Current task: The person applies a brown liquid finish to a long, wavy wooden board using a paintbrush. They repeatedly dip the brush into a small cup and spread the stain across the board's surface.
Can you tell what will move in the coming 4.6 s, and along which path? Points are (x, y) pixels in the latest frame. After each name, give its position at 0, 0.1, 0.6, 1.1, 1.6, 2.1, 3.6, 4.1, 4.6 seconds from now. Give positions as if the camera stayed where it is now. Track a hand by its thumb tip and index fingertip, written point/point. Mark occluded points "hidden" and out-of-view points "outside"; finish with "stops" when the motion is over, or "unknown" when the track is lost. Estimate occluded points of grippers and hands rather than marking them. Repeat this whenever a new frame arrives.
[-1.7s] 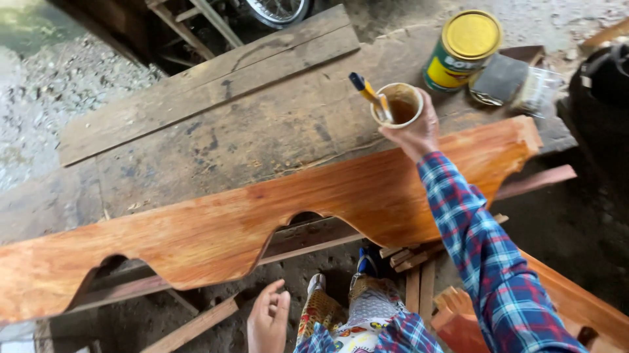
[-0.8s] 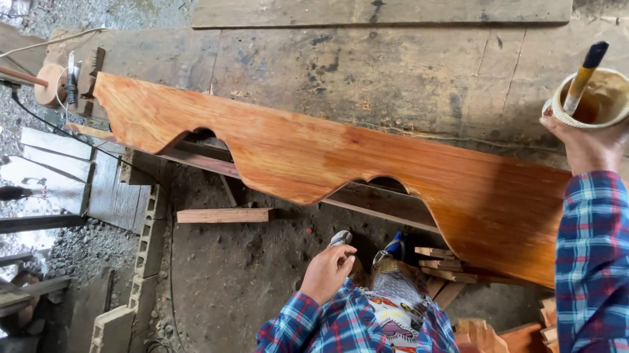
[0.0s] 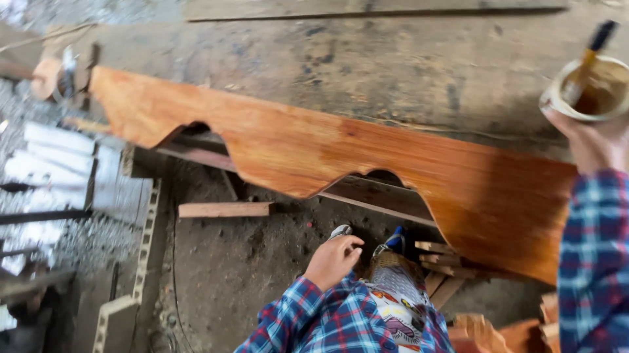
small white cup: (592, 90) (572, 96) (489, 120) (266, 205) (245, 192) (234, 200) (214, 203) (237, 200) (244, 197)
paintbrush with yellow and black handle: (587, 63) (579, 76) (483, 100) (208, 195) (180, 194) (161, 199) (161, 192) (168, 195) (203, 201)
left hand: (359, 250)/(362, 245) (360, 249)/(363, 244) (333, 213)/(324, 181) (224, 197)/(229, 172) (185, 198)/(190, 189) (163, 205)/(167, 197) (164, 187)/(174, 190) (183, 198)/(177, 195) (196, 201)/(197, 194)
right hand: (543, 99)/(569, 79) (545, 110)/(554, 93) (451, 161)/(478, 120) (254, 228)/(268, 184) (234, 214)/(253, 175) (229, 211)/(239, 182) (204, 220)/(220, 187) (230, 218)/(241, 182) (243, 207)/(244, 180)

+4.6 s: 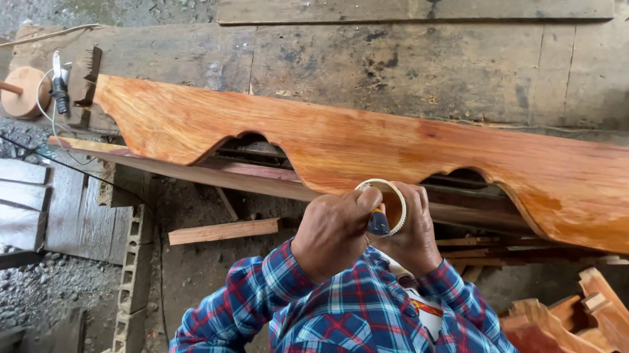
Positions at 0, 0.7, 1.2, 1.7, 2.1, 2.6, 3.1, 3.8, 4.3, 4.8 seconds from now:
small white cup: (383, 206) (431, 186) (435, 190) (469, 196) (520, 208) (522, 206) (550, 212) (486, 227) (432, 221) (400, 198)
paintbrush with yellow and black handle: (378, 212) (406, 204) (424, 225) (366, 155) (385, 128) (366, 112) (306, 110) (250, 108) (316, 106) (229, 88)
left hand: (362, 213)/(374, 205) (411, 212)/(416, 192) (426, 238)/(436, 218) (350, 148)/(358, 153) (387, 120)/(384, 128) (371, 107)/(368, 109) (310, 101)/(306, 103) (255, 98)/(251, 107) (320, 99)/(315, 99) (232, 87)/(236, 84)
right hand: (376, 218)/(390, 188) (411, 207)/(447, 166) (411, 212)/(454, 171) (430, 212)/(486, 177) (480, 219)/(549, 198) (484, 217)/(549, 197) (508, 223)/(576, 200) (450, 229)/(508, 219) (402, 222)/(452, 214) (373, 205)/(417, 191)

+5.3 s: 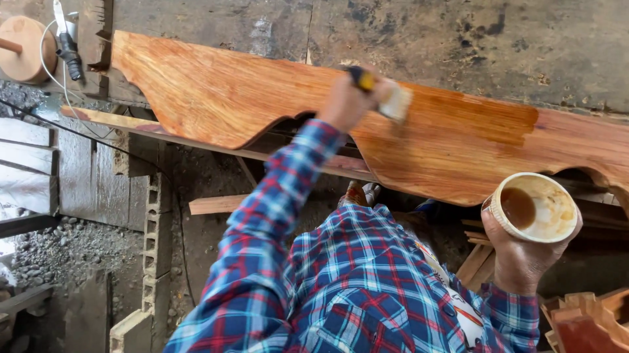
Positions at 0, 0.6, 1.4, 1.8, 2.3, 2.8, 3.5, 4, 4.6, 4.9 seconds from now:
small white cup: (532, 208) (545, 202) outside outside outside (595, 200) (530, 194) (517, 190) (487, 171) (515, 173)
paintbrush with yellow and black handle: (378, 91) (351, 86) (355, 89) (473, 143) (372, 135) (469, 136) (237, 55) (402, 95) (240, 93) (405, 140)
left hand: (389, 88)/(385, 85) (355, 94)/(359, 88) (357, 77)/(352, 85) (483, 141)/(488, 139) (377, 126)/(374, 136) (475, 127)/(476, 116) (241, 55)/(234, 56) (412, 93)/(408, 97) (235, 95)/(239, 86) (415, 150)/(408, 140)
right hand: (486, 210)/(565, 202) (498, 207)/(576, 195) (582, 209)/outside (605, 216)/outside (588, 203)/outside (540, 202)/outside (486, 202)/(561, 182) (476, 197)/(547, 178) (450, 182)/(511, 157) (474, 182)/(543, 160)

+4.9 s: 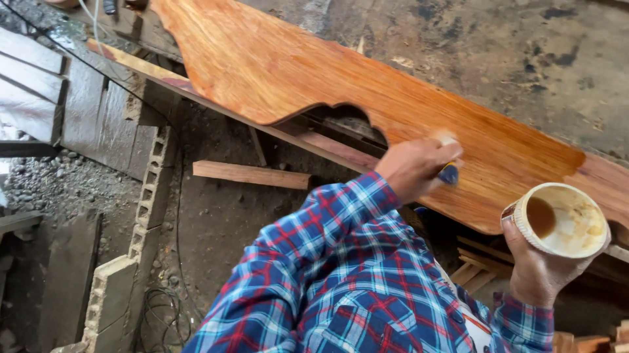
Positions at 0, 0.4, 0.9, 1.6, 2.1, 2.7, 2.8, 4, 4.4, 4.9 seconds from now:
small white cup: (557, 221) outside outside outside outside outside outside outside outside outside
paintbrush with yellow and black handle: (448, 160) (468, 141) (476, 124) (530, 138) (484, 113) (425, 175) (440, 185) (587, 258) outside outside
left hand: (456, 172)/(451, 160) (472, 138)/(467, 134) (476, 127)/(470, 125) (542, 134)/(531, 129) (485, 113)/(488, 117) (438, 168)/(431, 175) (450, 183)/(449, 187) (598, 257)/(592, 257) outside (587, 314)/(616, 274)
right hand: (509, 218)/(594, 216) (587, 251)/outside outside outside outside outside outside (625, 295)/outside (609, 327)/outside (614, 327)/outside

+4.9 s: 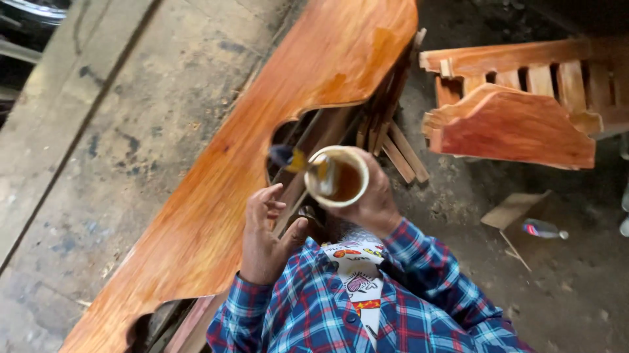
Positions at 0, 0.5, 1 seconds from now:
small white cup: (337, 176) (302, 23) outside
paintbrush with yellow and black handle: (306, 166) (270, 10) outside
left hand: (305, 220)/(275, 187) (248, 216)/(236, 204) (291, 205)/(282, 202)
right hand: (319, 200)/(342, 150) (288, 51)/outside outside

